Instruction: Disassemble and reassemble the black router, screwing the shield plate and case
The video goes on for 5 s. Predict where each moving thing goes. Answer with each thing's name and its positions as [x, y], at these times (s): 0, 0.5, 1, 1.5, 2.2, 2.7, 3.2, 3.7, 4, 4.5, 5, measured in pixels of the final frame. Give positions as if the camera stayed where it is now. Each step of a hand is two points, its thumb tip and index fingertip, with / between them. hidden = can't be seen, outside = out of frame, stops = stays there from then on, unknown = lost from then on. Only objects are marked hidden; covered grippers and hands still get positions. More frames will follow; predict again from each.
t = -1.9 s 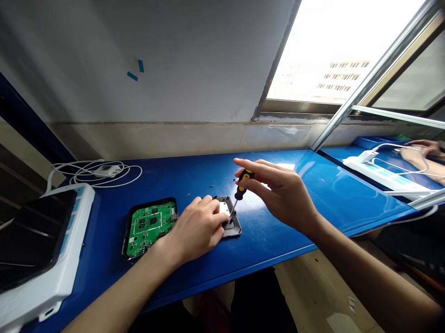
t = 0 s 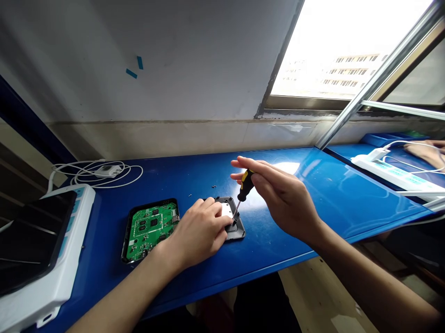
black and yellow screwdriver: [243, 191] [244, 192] [245, 191] [246, 193] [244, 196] [242, 196] [244, 192] [246, 195] [246, 194] [257, 176] [262, 160]
right hand: [253, 176]/[235, 161] [251, 180]/[238, 162] [241, 186]/[237, 167] [241, 192]/[242, 174] [248, 191]/[239, 175] [244, 189]/[237, 176] [240, 186]/[240, 174] [247, 189]/[242, 178] [245, 188]/[241, 177] [255, 174]/[259, 151] [262, 155]/[273, 142]

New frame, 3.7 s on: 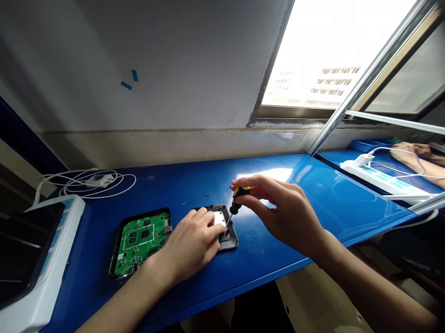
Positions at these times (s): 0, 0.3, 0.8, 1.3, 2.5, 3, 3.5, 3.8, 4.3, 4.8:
black and yellow screwdriver: [236, 204] [235, 203] [247, 184] [253, 168] [224, 189] [223, 190] [225, 190] stops
left hand: [214, 235]/[223, 235] [214, 235]/[223, 236] [215, 234]/[223, 235] [217, 236]/[226, 233] [183, 216]/[194, 224] [185, 220]/[199, 224] stops
right hand: [237, 198]/[232, 187] [235, 198]/[230, 186] [245, 182]/[248, 160] [254, 163]/[264, 150] [229, 177]/[231, 170] [225, 178]/[228, 171] [227, 178]/[232, 170] [228, 182]/[233, 171] stops

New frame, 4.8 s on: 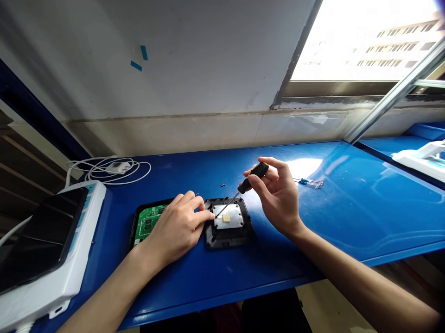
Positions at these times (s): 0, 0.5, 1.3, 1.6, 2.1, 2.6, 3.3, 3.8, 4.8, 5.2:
black and yellow screwdriver: [246, 185] [246, 185] [211, 184] [206, 186] [209, 187] [212, 189] [207, 196] [207, 193] [210, 196] [207, 196]
right hand: [251, 176]/[259, 162] [250, 178]/[259, 161] [204, 185]/[202, 159] [209, 175]/[196, 164] [212, 173]/[200, 158] [215, 173]/[205, 153] [212, 177]/[201, 176] [211, 175]/[200, 171] [204, 182]/[209, 176] [203, 184]/[205, 178]

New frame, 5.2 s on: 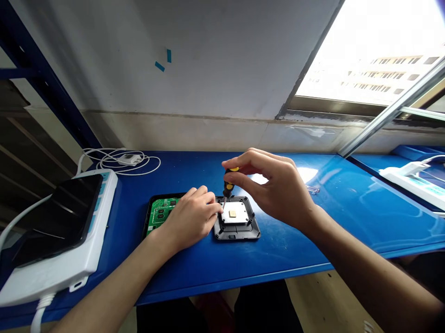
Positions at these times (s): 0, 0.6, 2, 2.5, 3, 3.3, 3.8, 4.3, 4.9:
right hand: [225, 177]/[227, 172] [224, 178]/[224, 170] [237, 175]/[225, 161] [232, 173]/[228, 167] [215, 178]/[219, 168] [232, 176]/[222, 161] [226, 175]/[227, 162] [237, 173]/[227, 161] [229, 178]/[222, 166]

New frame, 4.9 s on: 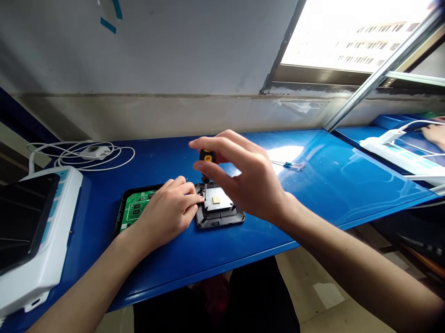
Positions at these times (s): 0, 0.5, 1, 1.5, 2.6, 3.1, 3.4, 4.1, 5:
black and yellow screwdriver: [207, 169] [198, 170] [190, 170] [193, 170] [199, 168] [202, 166] [200, 164] [247, 152] [247, 165]
left hand: [193, 200]/[200, 207] [192, 199]/[202, 205] [195, 201]/[200, 205] [195, 202]/[201, 207] [193, 201]/[201, 206] [193, 202]/[202, 204] [192, 201]/[200, 208] [192, 199]/[204, 200] [160, 202]/[154, 164]
right hand: [200, 161]/[191, 148] [185, 164]/[184, 154] [198, 164]/[182, 137] [189, 163]/[188, 148] [192, 158]/[189, 147] [199, 156]/[193, 151] [193, 156]/[191, 150] [241, 137]/[244, 129] [239, 162]/[239, 157]

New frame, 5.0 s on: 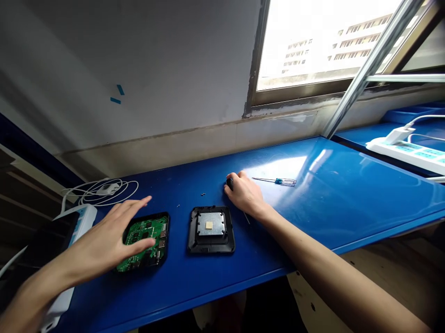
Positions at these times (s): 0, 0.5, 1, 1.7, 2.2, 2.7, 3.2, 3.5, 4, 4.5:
black and yellow screwdriver: [232, 188] [231, 186] [228, 188] [222, 193] [222, 193] [222, 193] [222, 193] [222, 193] [222, 193] hidden
green circuit board: [145, 240] [161, 238] [178, 235] [183, 235] [184, 235] [183, 233] [180, 229] [182, 222] [187, 214] [194, 204]
black router case shell: [145, 245] [160, 240] [177, 238] [180, 237] [180, 239] [178, 240] [176, 245] [179, 250] [180, 244] [181, 244]
left hand: [150, 232]/[147, 197] [153, 259]/[152, 205] [174, 258]/[165, 208] [176, 263]/[167, 208] [177, 266]/[168, 211] [176, 266]/[166, 211] [174, 263]/[158, 201] [173, 264]/[159, 202] [173, 249]/[165, 198] [182, 223]/[177, 174]
right hand: [227, 184]/[229, 179] [227, 185]/[227, 180] [222, 179]/[228, 177] [205, 250]/[196, 224] [207, 254]/[197, 226] [201, 238]/[192, 220] [198, 233]/[187, 211] [199, 228]/[190, 202] [203, 221]/[197, 190] [211, 210]/[213, 172]

